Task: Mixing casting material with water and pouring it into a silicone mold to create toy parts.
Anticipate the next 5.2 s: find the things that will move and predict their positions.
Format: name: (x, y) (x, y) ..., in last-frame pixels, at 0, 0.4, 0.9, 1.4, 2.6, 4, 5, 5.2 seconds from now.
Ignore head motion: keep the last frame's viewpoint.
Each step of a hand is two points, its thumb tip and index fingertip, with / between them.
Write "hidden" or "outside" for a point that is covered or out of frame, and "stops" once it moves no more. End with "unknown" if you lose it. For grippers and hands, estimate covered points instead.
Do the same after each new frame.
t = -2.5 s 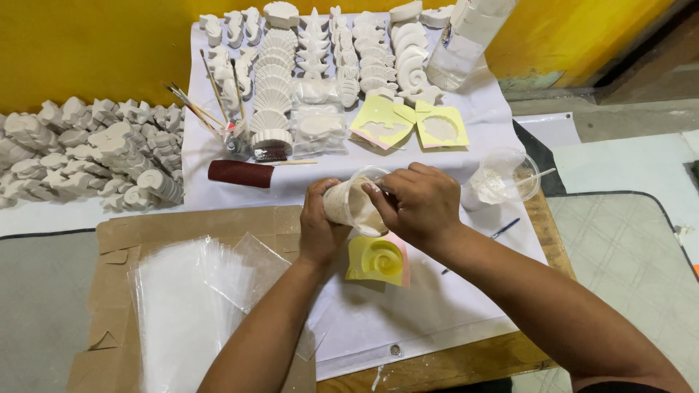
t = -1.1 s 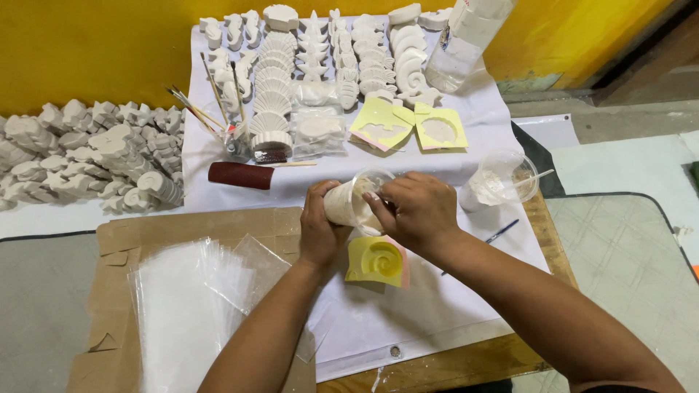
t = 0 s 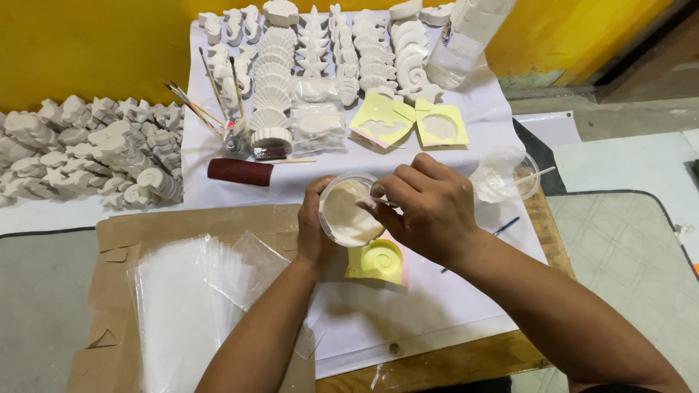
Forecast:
clear plastic cup of plaster mix: (351, 210) (356, 197) (359, 191) (365, 194) (367, 203) (365, 208) (360, 212) (359, 211)
plaster-coated plastic spoon: (369, 203) (370, 181) (372, 163) (379, 167) (384, 180) (383, 188) (363, 217) (363, 204)
clear plastic powder spoon: (530, 177) (530, 177) (530, 177) (540, 181) (461, 189) (544, 183) stops
left hand: (354, 208)/(333, 184) (362, 209)/(335, 189) (373, 219)/(338, 192) (372, 219)/(341, 188) (372, 223)/(347, 187) (359, 211)/(349, 186) stops
right hand: (371, 193)/(378, 193) (378, 182)/(389, 164) (538, 170)/(575, 158) (549, 175)/(536, 186) (509, 180)/(500, 183) (519, 176)/(577, 155) (371, 213)/(378, 216) (368, 205)/(375, 208)

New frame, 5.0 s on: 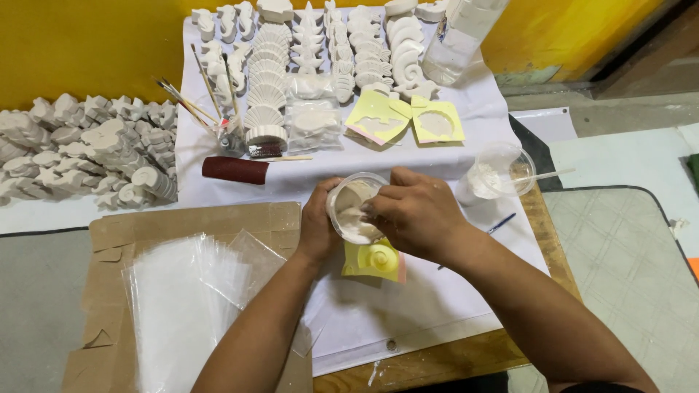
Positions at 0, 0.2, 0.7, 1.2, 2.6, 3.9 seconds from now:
plaster-coated plastic spoon: (358, 214) (358, 201) (355, 214) (354, 204) (363, 204) (370, 198)
right hand: (366, 210)/(373, 212) (364, 202)/(370, 205) (364, 209)/(374, 212) (361, 210)/(370, 211) (375, 207)/(377, 208) (379, 198)/(384, 203)

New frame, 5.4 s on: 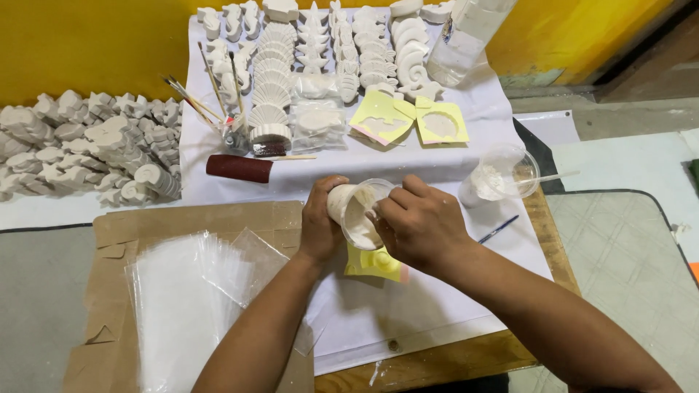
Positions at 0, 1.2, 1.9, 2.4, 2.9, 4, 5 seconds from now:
plaster-coated plastic spoon: (371, 212) (384, 202) (384, 201) (385, 202) (372, 209) (384, 203) (371, 213)

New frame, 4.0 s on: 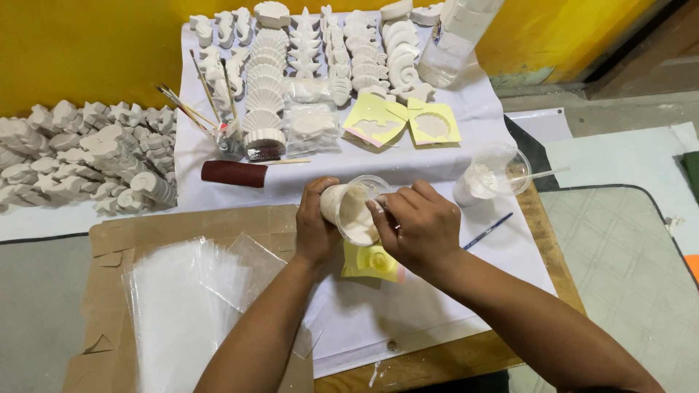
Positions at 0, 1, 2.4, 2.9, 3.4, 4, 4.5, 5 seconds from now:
clear plastic cup of plaster mix: (354, 209) (353, 207) (356, 211) (357, 205) (337, 184) (335, 186) (341, 189) (345, 193)
plaster-coated plastic spoon: (377, 203) (364, 214) (385, 228) (390, 231) (441, 225) (400, 221) (430, 202) (428, 204)
yellow silicone spiral mold: (371, 262) (371, 262) (371, 262) (371, 262) (371, 262) (380, 219) (394, 224) (394, 224)
left hand: (354, 209)/(334, 184) (354, 209)/(334, 184) (354, 208)/(332, 182) (353, 206)/(330, 183) (338, 200)/(310, 175) (323, 188)/(301, 169) (321, 189)/(309, 171) (317, 186)/(317, 171)
right hand: (375, 206)/(381, 207) (370, 216)/(379, 217) (401, 226)/(403, 231) (404, 229)/(407, 231) (467, 228)/(470, 235) (414, 224)/(414, 228) (443, 203)/(447, 210) (441, 203)/(446, 211)

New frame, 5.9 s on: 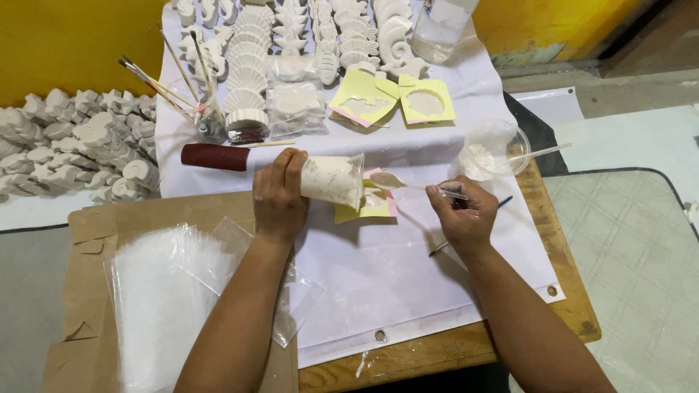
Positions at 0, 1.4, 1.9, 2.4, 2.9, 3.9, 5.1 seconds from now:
clear plastic cup of plaster mix: (331, 180) (347, 181) stops
plaster-coated plastic spoon: (413, 187) (414, 187) (395, 193) (407, 184) (386, 193) (384, 195) (393, 192)
left hand: (299, 169)/(302, 156) (304, 166)/(322, 151) (310, 165)/(322, 151) (304, 164)/(319, 151) (308, 165)/(321, 152) stops
right hand: (428, 186)/(433, 194) (426, 190)/(428, 189) (402, 198)/(399, 190) (423, 192)/(417, 186) (400, 201)/(395, 192) (387, 207)/(384, 198) (401, 198)/(397, 193)

